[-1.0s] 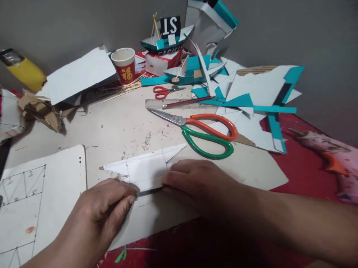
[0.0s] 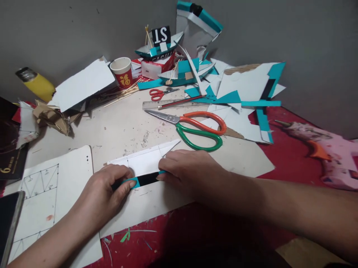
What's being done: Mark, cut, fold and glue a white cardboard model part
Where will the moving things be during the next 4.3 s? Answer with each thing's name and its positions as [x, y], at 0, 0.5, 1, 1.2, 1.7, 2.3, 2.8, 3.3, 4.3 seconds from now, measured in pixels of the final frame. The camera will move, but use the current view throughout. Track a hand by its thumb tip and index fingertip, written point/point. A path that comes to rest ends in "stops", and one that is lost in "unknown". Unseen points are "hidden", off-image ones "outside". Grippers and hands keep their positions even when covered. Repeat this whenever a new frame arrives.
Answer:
white cardboard boat cutout with pointed flaps: [145, 166] [145, 167] [146, 170] [146, 170] [148, 179] [150, 181] [151, 184] [151, 185] [150, 189]
left hand: [131, 180]/[133, 184] [127, 189]/[131, 181] [127, 161]/[126, 152] [130, 163]/[130, 159] [132, 170]/[129, 171] [133, 170]/[136, 170] [135, 169]/[134, 173] unknown
right hand: [162, 173]/[167, 177] [165, 177]/[170, 181] [170, 178]/[176, 188] [170, 179]/[176, 188] [167, 169]/[161, 156] [160, 164]/[158, 162] [162, 162]/[163, 166] [166, 164]/[164, 171] [165, 169]/[167, 179]

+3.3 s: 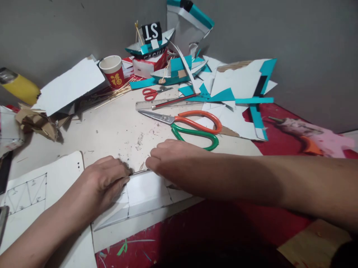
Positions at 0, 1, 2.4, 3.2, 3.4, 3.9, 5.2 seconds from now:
white cardboard boat cutout with pointed flaps: [147, 192] [147, 196] [149, 199] [145, 203] [146, 199] [146, 203] [125, 172]
right hand: [162, 168]/[161, 176] [162, 174]/[164, 184] [156, 174]/[156, 177] [163, 178]/[163, 187] [158, 175]/[161, 180] [155, 175]/[159, 181] [140, 185]/[129, 148]

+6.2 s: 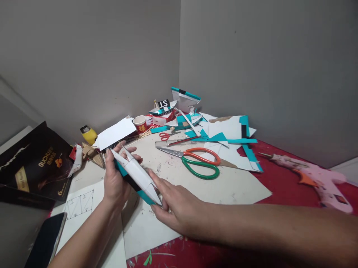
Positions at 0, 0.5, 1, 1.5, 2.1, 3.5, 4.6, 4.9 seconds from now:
white cardboard boat cutout with pointed flaps: [136, 176] [137, 176] [139, 179] [143, 173] [161, 198] [160, 147] [143, 158] [146, 157]
left hand: [109, 149]/[125, 145] [107, 145]/[121, 139] [116, 147]/[123, 147] [126, 149]/[118, 141] [156, 176]/[155, 166] [158, 173]/[157, 164] [154, 168]/[159, 164] [155, 170]/[159, 168]
right hand: [155, 208]/[148, 171] [156, 206]/[148, 171] [157, 206]/[149, 172] [157, 198]/[152, 165] [161, 178]/[155, 165] [173, 148]/[178, 145] [163, 160]/[162, 165] [168, 155]/[164, 156]

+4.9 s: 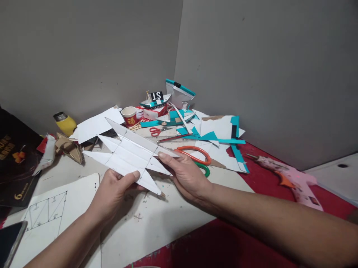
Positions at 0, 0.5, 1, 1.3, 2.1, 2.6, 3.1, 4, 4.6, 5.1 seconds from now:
white cardboard boat cutout with pointed flaps: [132, 155] [124, 152] [116, 149] [100, 141] [68, 135] [85, 139] [87, 140] [91, 141] [91, 143] [75, 145]
large scissors with orange and green handles: [189, 156] [189, 156] [179, 156] [195, 157] [175, 191] [170, 197] [169, 197] [170, 195] [170, 196] [170, 193]
left hand: [142, 171]/[147, 168] [137, 166]/[137, 164] [130, 161]/[130, 162] [116, 155]/[118, 150] [92, 157]/[95, 150] [107, 158]/[109, 154] [109, 159]/[111, 157] [111, 160]/[115, 155] [111, 163]/[117, 155] [103, 162]/[102, 160]
right hand: [158, 153]/[153, 154] [167, 164]/[163, 161] [195, 166]/[190, 160] [199, 167]/[195, 161] [176, 212]/[179, 199] [167, 211]/[170, 206] [167, 213]/[180, 210] [167, 209]/[181, 209] [165, 208]/[178, 208] [167, 212]/[172, 206]

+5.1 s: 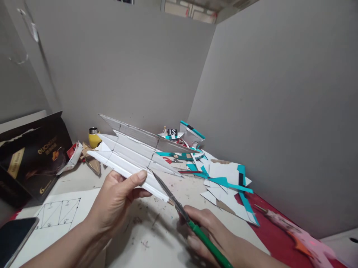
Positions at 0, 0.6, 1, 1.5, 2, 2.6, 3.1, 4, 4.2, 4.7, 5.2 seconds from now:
white cardboard boat cutout with pointed flaps: [132, 155] [132, 151] [146, 161] [152, 170] [152, 170] [155, 173] [166, 181] [155, 215] [154, 217] [153, 219] [153, 222]
large scissors with orange and green handles: [187, 218] [181, 201] [183, 206] [187, 197] stops
left hand: [149, 171]/[145, 170] [144, 166]/[143, 166] [157, 177]/[160, 174] [160, 182]/[164, 179] [160, 183]/[163, 180] [164, 189]/[168, 184] [168, 202]/[173, 193] [147, 198]/[152, 191] [146, 199]/[146, 181] [148, 200]/[147, 181] [149, 192]/[145, 179]
right hand: [183, 237]/[186, 234] [185, 206]/[186, 206] [178, 200]/[170, 187] [165, 191]/[161, 192] [164, 190]/[161, 196] [165, 197]/[158, 188] [171, 195]/[173, 202] [163, 207]/[162, 182] [160, 207]/[162, 179] [160, 206]/[160, 181] [158, 213]/[158, 186]

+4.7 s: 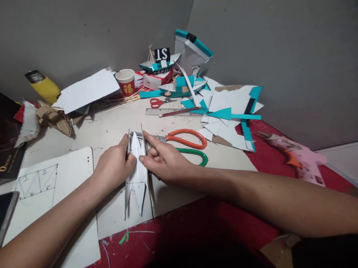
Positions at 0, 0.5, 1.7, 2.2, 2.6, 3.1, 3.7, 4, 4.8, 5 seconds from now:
white cardboard boat cutout with pointed flaps: [138, 170] [138, 173] [133, 176] [135, 181] [135, 188] [136, 187] [111, 165] [83, 151] [53, 159] [45, 162]
left hand: [130, 154]/[128, 134] [129, 146]/[124, 132] [130, 141]/[132, 128] [126, 135]/[125, 121] [116, 131]/[132, 128] [116, 139]/[123, 146] [63, 115]/[67, 129] [10, 101]/[7, 121] unknown
right hand: [141, 159]/[141, 131] [142, 165]/[140, 137] [141, 171]/[132, 139] [140, 174]/[128, 142] [141, 177]/[123, 145] [124, 199]/[120, 148] [137, 168]/[128, 137] [136, 181]/[124, 137] [132, 173]/[118, 150] [134, 166]/[120, 151]

